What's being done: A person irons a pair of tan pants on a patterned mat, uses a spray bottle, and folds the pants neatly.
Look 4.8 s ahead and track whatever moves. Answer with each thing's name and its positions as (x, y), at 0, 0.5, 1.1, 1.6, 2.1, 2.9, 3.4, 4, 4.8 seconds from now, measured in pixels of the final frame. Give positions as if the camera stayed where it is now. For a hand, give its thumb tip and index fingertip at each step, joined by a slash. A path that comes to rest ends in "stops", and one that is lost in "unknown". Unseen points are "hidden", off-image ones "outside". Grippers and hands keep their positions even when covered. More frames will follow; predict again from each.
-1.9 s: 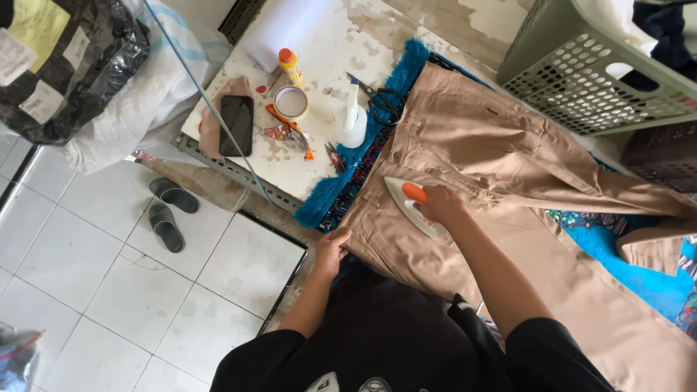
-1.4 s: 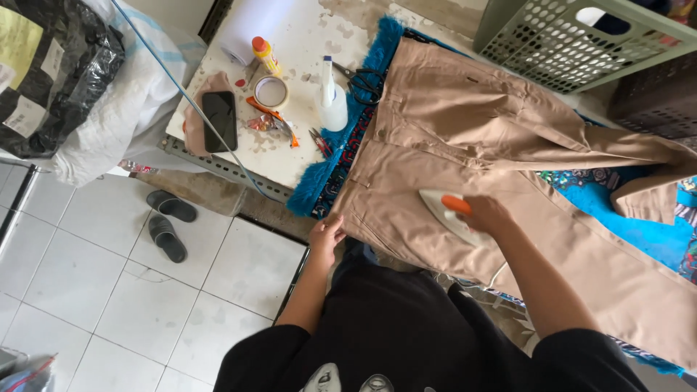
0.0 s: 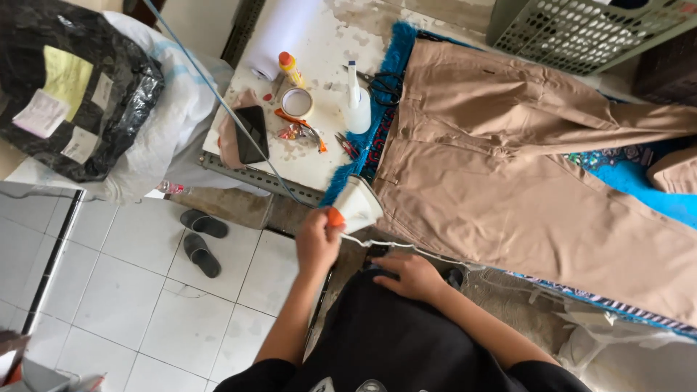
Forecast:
white and orange iron: (351, 207) (300, 161) (294, 162) stops
tan pants: (512, 161) (512, 161) (512, 161) (512, 161) (519, 178) (508, 226) (481, 215) (510, 195) (478, 199)
left hand: (346, 225)/(333, 215) (291, 180)/(279, 170) (299, 197)/(280, 198) (405, 230)/(390, 242) (410, 221)/(403, 218) (398, 291)/(387, 280) (372, 275)/(359, 294) (442, 212)/(414, 235) (397, 244)/(396, 250)
right hand: (374, 279)/(373, 260) (423, 290)/(424, 288) (486, 300)/(488, 297) (648, 311)/(641, 317) (686, 302)/(669, 313) (667, 387)/(663, 388) (622, 390)/outside (630, 299)/(663, 288) (570, 276)/(572, 273)

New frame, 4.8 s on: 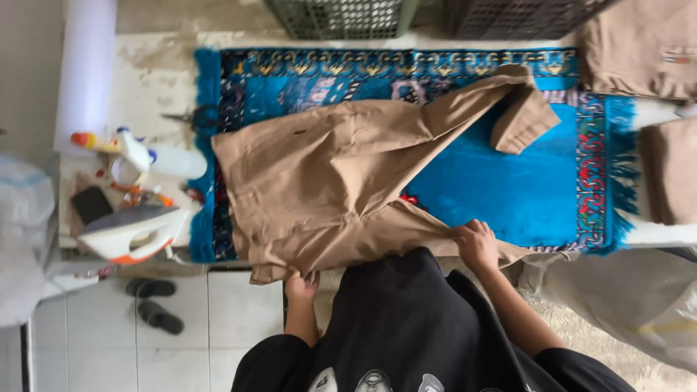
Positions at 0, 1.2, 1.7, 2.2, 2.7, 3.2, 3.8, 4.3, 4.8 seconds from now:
tan pants: (348, 191) (345, 167) (357, 160) (381, 155) (410, 167) (417, 160) (422, 176) (427, 173) (423, 178)
left hand: (290, 260)/(299, 263) (231, 138)/(229, 141) (324, 167)/(301, 149) (388, 207)/(393, 190) (409, 212)/(412, 199) (438, 201)/(446, 193) (446, 228)/(460, 220) (404, 140)/(403, 130) (375, 130)/(371, 127)
right hand: (450, 236)/(451, 231) (458, 236)/(471, 233) (490, 184)/(501, 184) (675, 109)/(683, 100) (630, 158)/(651, 162) (683, 116)/outside (693, 95)/outside (663, 133)/(653, 112) (629, 146)/(628, 122)

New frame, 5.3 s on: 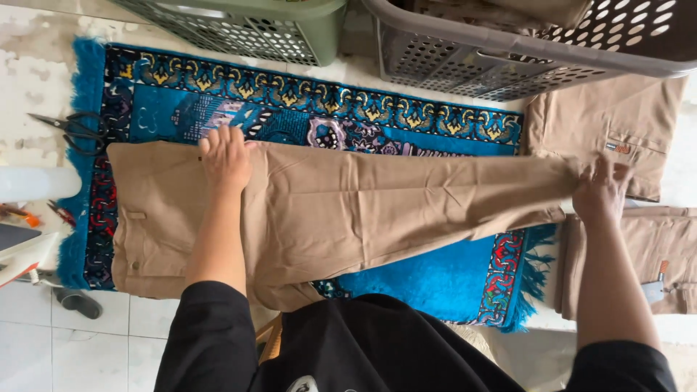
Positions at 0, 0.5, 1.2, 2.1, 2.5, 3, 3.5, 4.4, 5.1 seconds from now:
tan pants: (316, 212) (314, 212) (319, 209) (328, 216) (323, 217) (328, 217) (329, 224) (331, 234) (322, 233)
left hand: (254, 142)/(240, 143) (387, 256)/(382, 242) (364, 263)/(367, 257) (300, 273)/(307, 262) (293, 283)/(290, 260) (304, 299)/(303, 316) (257, 324)/(259, 337) (300, 185)/(294, 157) (176, 164)/(174, 160)
right hand: (582, 173)/(593, 161) (539, 199)/(551, 200) (539, 201)/(550, 190) (512, 261)/(525, 230) (528, 251)/(519, 229) (496, 262)/(491, 233) (504, 270)/(500, 246) (418, 208)/(417, 186) (499, 174)/(507, 186)

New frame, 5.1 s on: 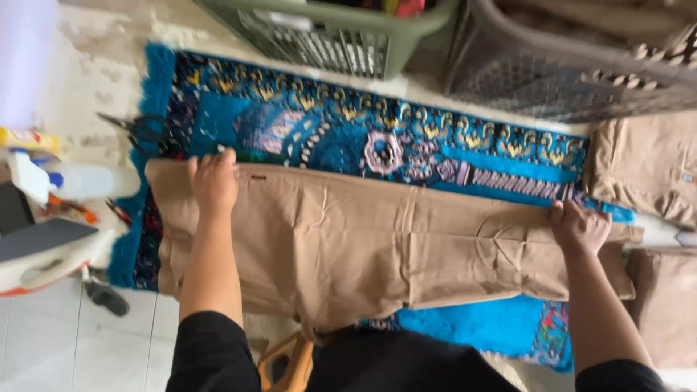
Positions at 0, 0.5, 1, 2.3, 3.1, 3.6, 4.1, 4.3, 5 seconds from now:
tan pants: (365, 245) (346, 231) (364, 237) stops
left hand: (231, 166)/(230, 162) (386, 234)/(380, 206) (352, 241)/(333, 210) (293, 250)/(271, 232) (276, 238)/(277, 216) (223, 200)/(202, 176) (228, 178)/(215, 151) stops
right hand: (555, 199)/(562, 212) (415, 238)/(420, 217) (550, 244)/(569, 224) (456, 249)/(473, 221) (281, 238)/(278, 208) (294, 203)/(300, 176) (378, 197)/(382, 172) (439, 206)/(454, 183) (563, 218)/(585, 201)

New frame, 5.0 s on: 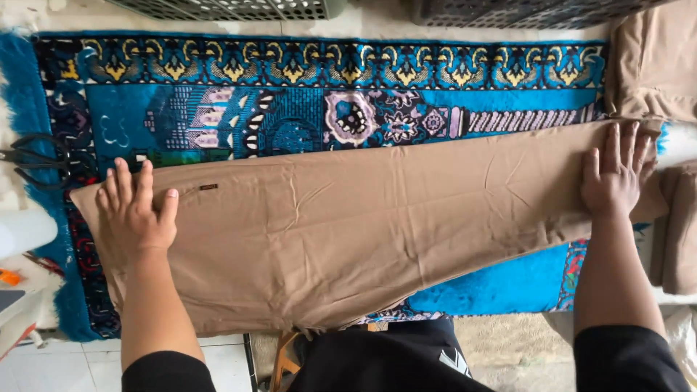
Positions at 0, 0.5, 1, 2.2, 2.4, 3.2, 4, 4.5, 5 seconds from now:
white spray bottle with blue nozzle: (24, 232) (24, 232) (24, 232) (24, 232) (24, 232) (24, 232) (191, 287) (405, 309) (435, 323)
left hand: (172, 190)/(146, 161) (380, 246)/(360, 217) (385, 248)/(362, 218) (388, 248)/(363, 215) (385, 252)/(363, 220) (60, 300)/(20, 303) (113, 363)/(113, 369) (319, 367)/(317, 339) (309, 309)/(309, 285)
right hand: (590, 149)/(613, 122) (389, 244)/(383, 218) (545, 196)/(573, 166) (594, 142)/(638, 116) (541, 193)/(579, 166) (406, 303)/(425, 287) outside/(284, 355) (370, 344)/(401, 299) (415, 348)/(437, 309)

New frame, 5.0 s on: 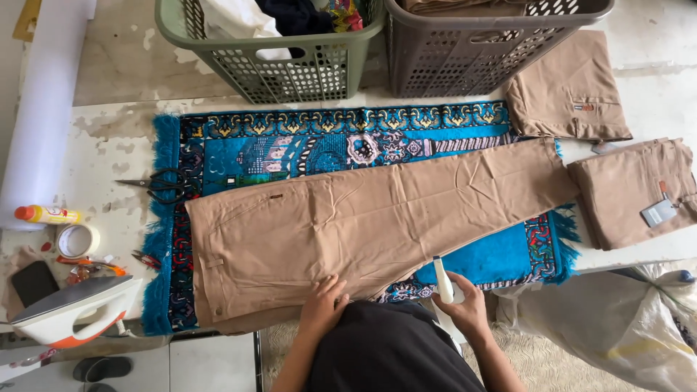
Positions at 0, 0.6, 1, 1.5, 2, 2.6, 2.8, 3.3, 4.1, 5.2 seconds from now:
white spray bottle with blue nozzle: (448, 302) (439, 277) (447, 297) (461, 324) (457, 296) (475, 291) (485, 299) (476, 256) (499, 257) (504, 232)
left hand: (346, 294)/(344, 280) (343, 300)/(345, 282) (345, 301)/(347, 283) (343, 304)/(348, 284) (343, 306)/(346, 284) (365, 287)/(362, 278) (404, 283)/(413, 258) (412, 294)/(419, 261) stops
right hand: (432, 296)/(444, 270) (423, 268)/(435, 247) (427, 289)/(440, 266) (442, 310)/(457, 292) (438, 287)/(451, 265) (459, 282)/(470, 259) (469, 292)/(478, 270) (459, 246)/(465, 231) (481, 250)/(487, 231) (488, 220)/(497, 207)

